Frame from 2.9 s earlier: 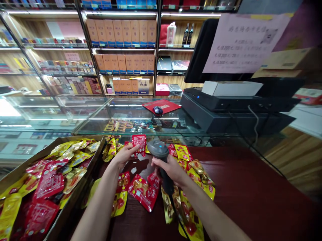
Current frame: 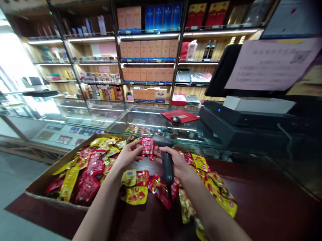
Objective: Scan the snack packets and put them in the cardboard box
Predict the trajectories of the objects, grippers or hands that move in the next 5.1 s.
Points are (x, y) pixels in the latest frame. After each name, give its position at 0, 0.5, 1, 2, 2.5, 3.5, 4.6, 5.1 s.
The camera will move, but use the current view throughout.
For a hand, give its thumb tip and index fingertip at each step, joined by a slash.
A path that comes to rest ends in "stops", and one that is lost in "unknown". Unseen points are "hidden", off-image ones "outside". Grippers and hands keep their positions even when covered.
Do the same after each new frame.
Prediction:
black handheld barcode scanner: (167, 163) (127, 150) (143, 173) (170, 163) (161, 167) (162, 167) (140, 163) (137, 162)
red snack packet: (147, 147) (123, 154) (96, 163) hidden hidden hidden hidden hidden
large pale yellow snack packet: (129, 178) (129, 178) (128, 178) (154, 146) (149, 143) (150, 144) (96, 148) (72, 168)
left hand: (145, 146)/(145, 142) (108, 145)/(109, 140) (127, 179)/(126, 182) (155, 146)/(152, 144) (150, 144)/(147, 142) (152, 145)/(149, 142) (98, 148)/(93, 146) (117, 161)/(118, 157)
right hand: (160, 149)/(159, 147) (119, 142)/(118, 143) (135, 170)/(137, 169) (163, 162)/(161, 157) (153, 166)/(156, 173) (154, 167)/(156, 170) (130, 161)/(130, 161) (126, 160)/(126, 160)

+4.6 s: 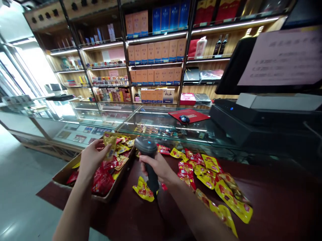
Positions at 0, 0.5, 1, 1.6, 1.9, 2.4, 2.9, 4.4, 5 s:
black handheld barcode scanner: (149, 159) (146, 158) (181, 157) (183, 158) (171, 164) (164, 169) (163, 170) (180, 160) (137, 144)
large pale yellow snack packet: (109, 145) (87, 164) stops
small yellow snack packet: (144, 190) (144, 190) (157, 181) (161, 147) (157, 142) (156, 147) (156, 146) (163, 150) hidden
left hand: (111, 145)/(106, 144) (128, 158)/(128, 154) (152, 186)/(159, 182) (162, 148)/(163, 148) (157, 143)/(156, 143) (157, 146)/(153, 147) (156, 146)/(152, 146) (163, 147)/(162, 148) (116, 134)/(112, 129)
right hand: (140, 157)/(140, 157) (137, 156)/(137, 157) (172, 155)/(172, 158) (174, 154)/(174, 156) (163, 162)/(165, 165) (156, 169)/(159, 172) (156, 171)/(158, 173) (176, 153)/(174, 150) (131, 137)/(129, 135)

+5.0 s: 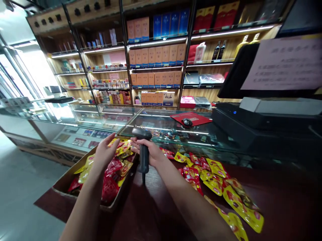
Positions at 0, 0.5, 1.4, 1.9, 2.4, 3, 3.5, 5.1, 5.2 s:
black handheld barcode scanner: (143, 149) (191, 169) (196, 169) (188, 172) (187, 174) (187, 174) (189, 172) (118, 151) (133, 154)
red snack packet: (176, 179) (177, 178) (170, 171) (168, 162) (169, 162) (169, 163) (169, 163) (99, 160) (99, 160)
left hand: (121, 139)/(117, 133) (174, 162)/(173, 159) (176, 166)/(176, 166) (172, 159)/(170, 155) (173, 160)/(169, 156) (173, 161)/(169, 156) (173, 162)/(171, 158) (98, 143)/(99, 140) (116, 146)/(117, 142)
right hand: (137, 141)/(135, 139) (183, 162)/(182, 159) (190, 162)/(186, 158) (179, 166)/(180, 174) (178, 167)/(180, 175) (178, 167)/(181, 175) (180, 166)/(180, 169) (110, 143)/(109, 144) (126, 146)/(124, 146)

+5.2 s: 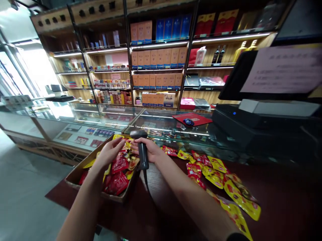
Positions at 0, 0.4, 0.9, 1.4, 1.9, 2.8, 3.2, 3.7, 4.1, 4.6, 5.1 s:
black handheld barcode scanner: (142, 149) (202, 167) (208, 170) (201, 160) (187, 172) (187, 172) (187, 172) (194, 166) (190, 156) (129, 138) (166, 162)
red snack packet: hidden (196, 171) (196, 169) (186, 160) (173, 146) (173, 146) (173, 146) (173, 149) (171, 151) (115, 137) (112, 147)
left hand: (127, 141)/(126, 138) (185, 155)/(182, 152) (195, 167)/(192, 171) (186, 161)/(182, 157) (174, 148)/(169, 145) (175, 146)/(171, 143) (176, 146)/(171, 143) (177, 147)/(173, 145) (173, 145)/(172, 145) (109, 129)/(110, 132) (147, 143)/(147, 142)
right hand: (136, 142)/(134, 141) (193, 157)/(192, 156) (198, 166)/(199, 166) (195, 155)/(192, 154) (179, 168)/(182, 174) (178, 169)/(178, 172) (179, 169)/(179, 174) (186, 162)/(185, 161) (183, 146)/(181, 147) (120, 131)/(121, 132) unknown

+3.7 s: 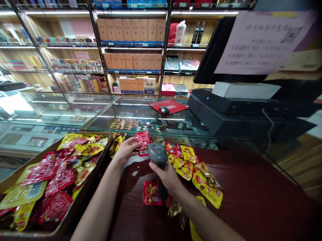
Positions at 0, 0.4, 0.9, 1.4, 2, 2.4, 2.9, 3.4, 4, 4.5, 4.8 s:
black handheld barcode scanner: (159, 166) (155, 156) (57, 146) (122, 169) (177, 189) (169, 164) (159, 156) (144, 171) stops
red snack packet: (143, 143) (138, 147) (51, 141) (51, 155) stops
red snack packet: (155, 193) (155, 193) (155, 193) (155, 193) (161, 195) (152, 165) (143, 152) (138, 139) stops
left hand: (143, 143)/(141, 140) (133, 144)/(135, 142) (0, 137)/(21, 139) (85, 151)/(92, 146) (157, 199)/(158, 187) (150, 156)/(150, 157) (143, 153)/(143, 148) (135, 141)/(135, 137) stops
right hand: (150, 163)/(151, 160) (146, 144)/(146, 144) (36, 136)/(39, 138) unknown

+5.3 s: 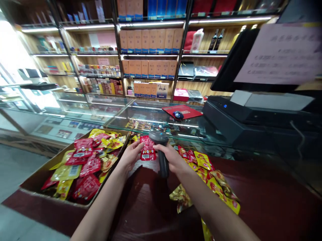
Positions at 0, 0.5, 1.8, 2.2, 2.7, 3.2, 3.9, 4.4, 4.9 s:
black handheld barcode scanner: (162, 151) (95, 138) (199, 191) (176, 168) (164, 166) (162, 167) (163, 166) (168, 162) hidden
red snack packet: (147, 148) (81, 154) (81, 154) (81, 154) (81, 154) (81, 154) (81, 154) (81, 154) hidden
gold foil snack packet: (181, 197) hidden (174, 180) (154, 154) (149, 151) (151, 149) (153, 147) (153, 153) (101, 131)
left hand: (146, 143)/(147, 141) (63, 124)/(68, 129) (172, 190)/(173, 188) (158, 158)/(157, 156) (155, 156)/(153, 153) (155, 154)/(154, 153) (156, 155)/(156, 154) (155, 155)/(155, 151) (97, 127)/(99, 126)
right hand: (153, 146)/(154, 145) (83, 132)/(87, 135) (189, 179)/(190, 181) (167, 162)/(167, 160) (156, 162)/(157, 165) (155, 164)/(156, 168) (155, 164)/(157, 169) (160, 155)/(160, 153) unknown

